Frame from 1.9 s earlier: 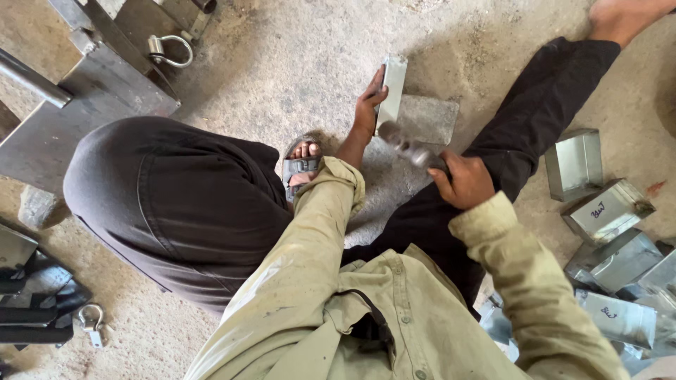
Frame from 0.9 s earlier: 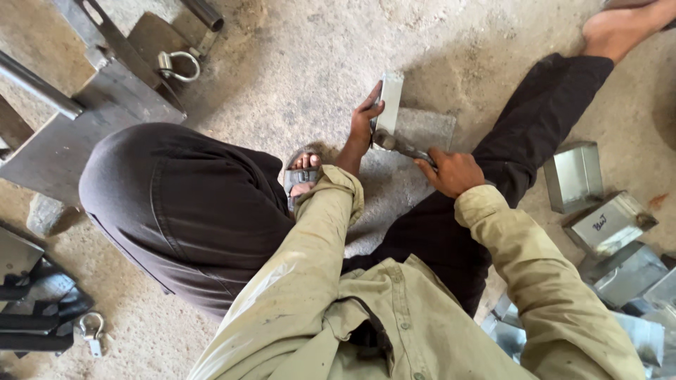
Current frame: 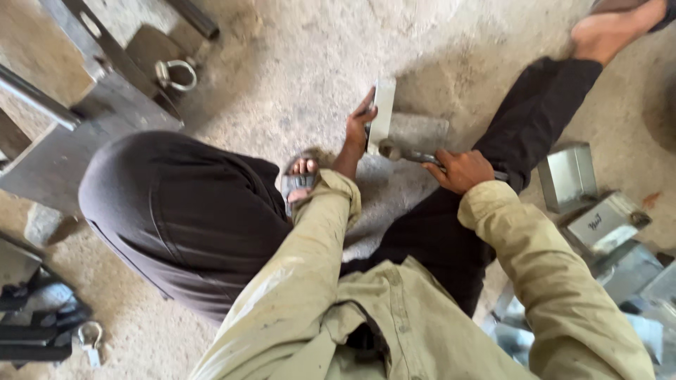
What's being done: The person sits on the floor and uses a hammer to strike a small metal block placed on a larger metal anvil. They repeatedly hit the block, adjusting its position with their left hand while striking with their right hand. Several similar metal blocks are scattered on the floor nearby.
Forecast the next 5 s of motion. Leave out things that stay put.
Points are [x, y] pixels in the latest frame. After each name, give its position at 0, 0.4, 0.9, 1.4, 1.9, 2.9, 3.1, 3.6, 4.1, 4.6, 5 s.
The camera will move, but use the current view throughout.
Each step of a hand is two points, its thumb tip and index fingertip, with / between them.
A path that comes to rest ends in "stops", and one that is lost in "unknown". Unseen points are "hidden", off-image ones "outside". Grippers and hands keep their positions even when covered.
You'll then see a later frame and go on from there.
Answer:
ball-peen hammer: [420, 157] [412, 156] [435, 150] [437, 155] [444, 155] [492, 171] [502, 175] [472, 158] [457, 157] [461, 159] [452, 156]
sheet metal box: [381, 114] [380, 112] [376, 94] [378, 130] [385, 155] [436, 103] [443, 101] [453, 100] [446, 106] [397, 114] [405, 119]
left hand: [377, 108]/[374, 88] [377, 108]/[374, 88] [385, 103]/[367, 83] [382, 121]/[384, 104] [373, 148]/[393, 141] [418, 128]/[408, 106] [426, 122]/[414, 102] [429, 125]/[424, 109] [428, 128]/[417, 105] [418, 130]/[420, 126] [404, 109]/[397, 88]
right hand: [426, 164]/[442, 159] [414, 165]/[430, 159] [438, 170]/[439, 183] [441, 173]/[442, 171] [446, 172]/[446, 165] [459, 204]/[491, 182] [464, 224]/[500, 201] [450, 208]/[473, 185] [446, 203]/[467, 176] [444, 187]/[462, 167] [436, 183]/[453, 163]

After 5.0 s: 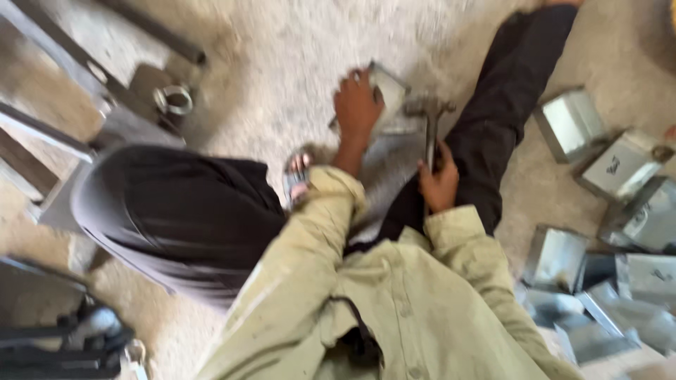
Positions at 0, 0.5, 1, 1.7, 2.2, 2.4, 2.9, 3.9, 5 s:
ball-peen hammer: [431, 129] [435, 130] [433, 128] [459, 134] [430, 149] [393, 157] [388, 141] [431, 134] [436, 148]
sheet metal box: [378, 97] [382, 121] [385, 117] [390, 67] [419, 111] [422, 104] [428, 108] [396, 97] [384, 93]
left hand: [375, 87]/[365, 67] [385, 91]/[382, 61] [357, 91]/[352, 83] [348, 90]/[340, 68] [372, 107]/[370, 94] [376, 108]/[369, 96] [380, 110]/[370, 98] [355, 101]/[344, 79] [350, 102]/[345, 86]
right hand: [418, 159]/[433, 137] [423, 159]/[437, 137] [423, 155]/[434, 135] [437, 155]/[461, 139] [418, 178]/[433, 158] [402, 181]/[412, 169] [400, 168]/[411, 149] [423, 166]/[430, 147] [420, 165]/[421, 155]

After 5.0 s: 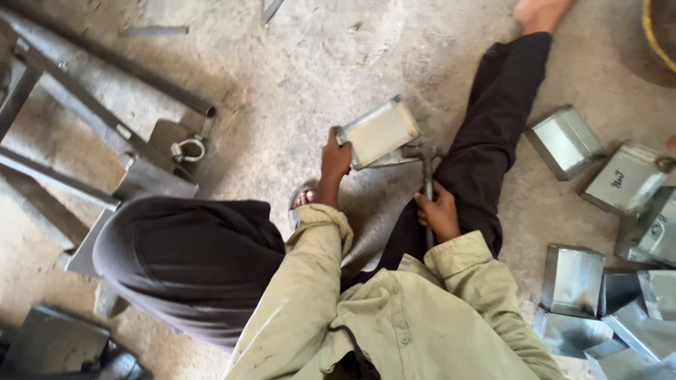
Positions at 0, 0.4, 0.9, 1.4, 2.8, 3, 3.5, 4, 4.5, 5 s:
ball-peen hammer: [427, 177] [426, 189] [458, 205] [458, 205] [425, 169] [430, 167] [406, 148] [404, 154] [424, 156] [435, 163]
sheet metal box: [378, 133] outside outside outside hidden hidden hidden hidden hidden hidden
sheet metal box: [573, 280] [573, 280] [573, 280] [567, 251] [355, 145] [357, 115] [365, 120] [367, 126] [367, 129] [401, 142]
left hand: [345, 146]/[339, 132] [325, 101]/[325, 74] [360, 109]/[368, 101] [366, 109]/[372, 107] [372, 125]/[381, 129] [374, 123]/[387, 108] [391, 132]/[373, 94] [390, 134]/[374, 94] [376, 123]/[385, 104] [380, 144]/[374, 124]
right hand: [416, 194]/[416, 185] [409, 209]/[411, 193] [500, 220]/[510, 212] [555, 251]/[559, 248] [427, 176]/[426, 163] [428, 181]/[436, 160] [416, 173]/[422, 147] [421, 170]/[422, 144] [426, 171]/[433, 148] [435, 176]/[447, 152]

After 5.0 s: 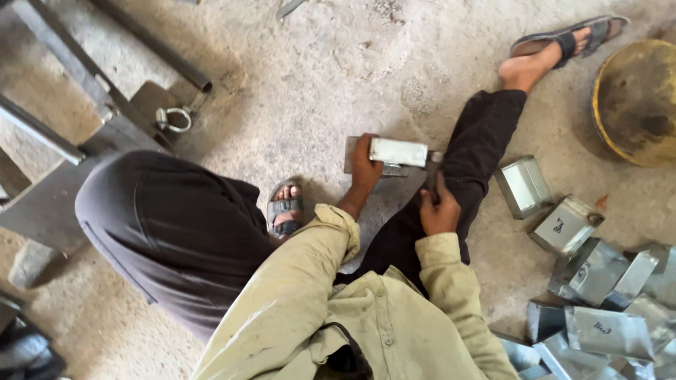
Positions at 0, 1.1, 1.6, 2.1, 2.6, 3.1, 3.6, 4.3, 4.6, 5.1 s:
ball-peen hammer: [434, 174] [398, 138] [394, 143] [404, 146] [451, 159] [410, 172] [425, 177] [432, 171] [438, 173] [435, 165]
sheet metal box: [398, 154] [405, 150] [412, 148] [407, 148] [392, 154] [378, 153] [374, 154] [379, 125] [383, 136] [385, 149]
left hand: [377, 152]/[377, 132] [387, 156]/[385, 139] [390, 159]/[384, 139] [388, 159]/[385, 141] [372, 150]/[364, 127] [361, 136]/[360, 119] [358, 140]/[356, 116] [383, 144]/[384, 138] [408, 127]/[386, 138] [418, 132]/[394, 147]
right hand: [425, 190]/[439, 171] [402, 162]/[413, 132] [397, 167]/[406, 140] [404, 166]/[416, 141] [444, 171]/[463, 154] [399, 188]/[409, 172] [409, 190]/[427, 174] [415, 186]/[432, 171] [421, 188]/[442, 174] [428, 185]/[445, 166]

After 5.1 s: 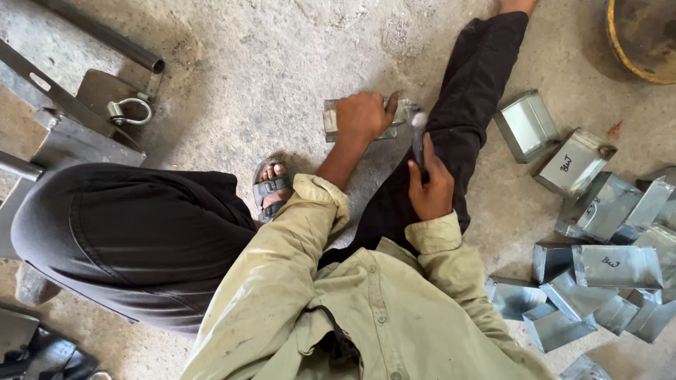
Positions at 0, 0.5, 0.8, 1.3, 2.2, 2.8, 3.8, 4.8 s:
ball-peen hammer: [418, 139] [465, 167] [399, 154] [388, 150] [464, 130] [412, 127] [413, 138] [419, 114]
sheet metal box: [365, 116] [391, 94] [398, 96] [395, 101] [361, 118] [351, 118] [338, 137] [352, 114]
left hand: [400, 91]/[376, 111] [352, 94]/[362, 94] [356, 100]/[364, 110] [356, 101]/[365, 107] [380, 89]/[365, 112] [375, 90]/[357, 113] [351, 117]/[364, 97] [377, 102]/[376, 99]
right hand: [415, 159]/[432, 136] [442, 216]/[473, 197] [397, 188]/[405, 173] [389, 180]/[395, 163] [445, 165]/[466, 148] [411, 149]/[421, 134] [406, 158]/[417, 141] [418, 140]/[431, 115]

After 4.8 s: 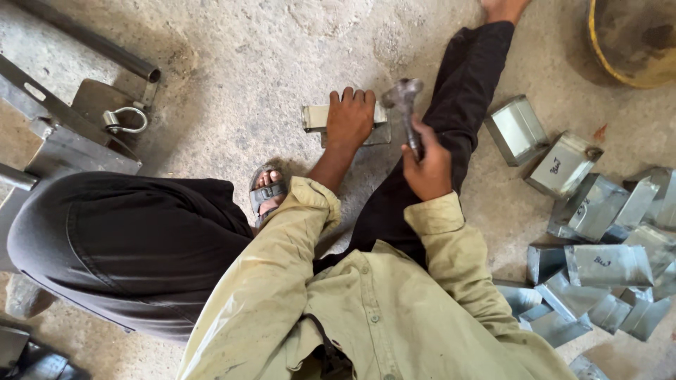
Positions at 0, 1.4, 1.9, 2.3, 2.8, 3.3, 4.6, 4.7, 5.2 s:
ball-peen hammer: [408, 114] [405, 93] [365, 128] [399, 115] [396, 149] [396, 144] [400, 149] [420, 135] [417, 134]
sheet metal box: [343, 116] [397, 94] [399, 104] [384, 105] [344, 132] [342, 90] [339, 114] [340, 123] [342, 122]
left hand: [367, 104]/[367, 101] [371, 115]/[365, 97] [371, 119]/[364, 94] [359, 113]/[349, 82] [333, 106]/[329, 82] [353, 122]/[358, 114] [369, 96]/[358, 115] [371, 94]/[359, 112] [373, 99]/[362, 119]
right hand: [408, 140]/[420, 114] [394, 154]/[415, 118] [375, 165]/[380, 140] [398, 151]/[409, 126] [393, 170]/[403, 153] [393, 167]/[403, 148] [397, 170]/[407, 153] [412, 166]/[423, 147] [415, 163]/[425, 144]

